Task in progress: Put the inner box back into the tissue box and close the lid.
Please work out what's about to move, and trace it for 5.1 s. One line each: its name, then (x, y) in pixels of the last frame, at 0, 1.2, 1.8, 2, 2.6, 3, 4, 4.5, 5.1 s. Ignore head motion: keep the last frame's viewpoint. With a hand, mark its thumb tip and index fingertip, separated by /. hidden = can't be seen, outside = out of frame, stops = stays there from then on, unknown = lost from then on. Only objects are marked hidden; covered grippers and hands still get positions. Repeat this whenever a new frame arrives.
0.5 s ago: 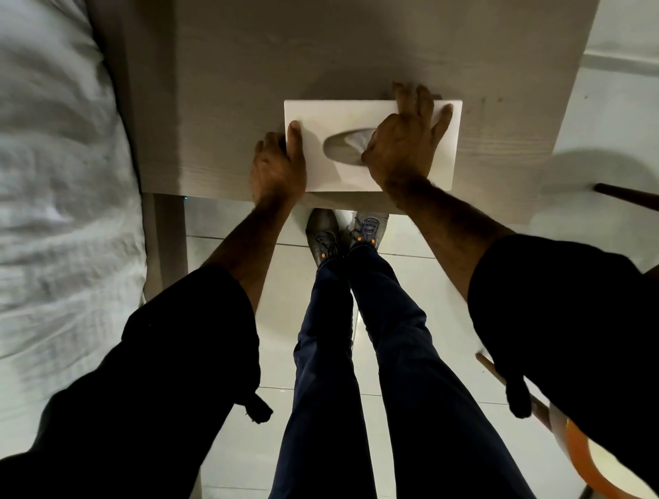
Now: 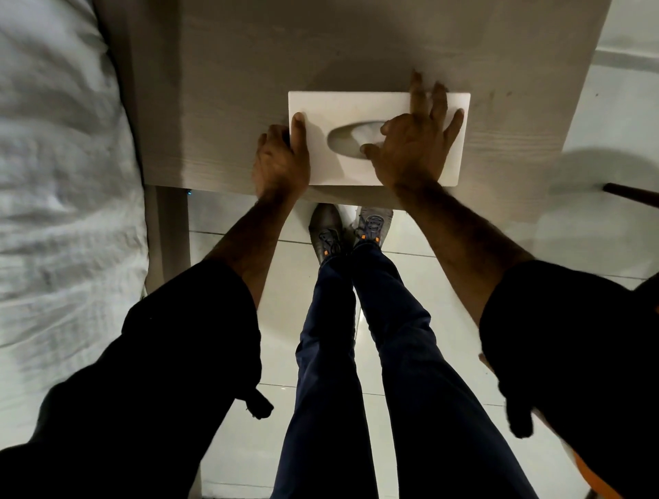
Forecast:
right hand: (368, 144)/(388, 136) (372, 143)/(387, 141) (387, 134)/(390, 145) (389, 142)/(388, 146) (389, 138)/(393, 143) (377, 147)/(396, 136) (371, 139)/(375, 144) (377, 133)/(383, 145) (384, 140)/(391, 140)

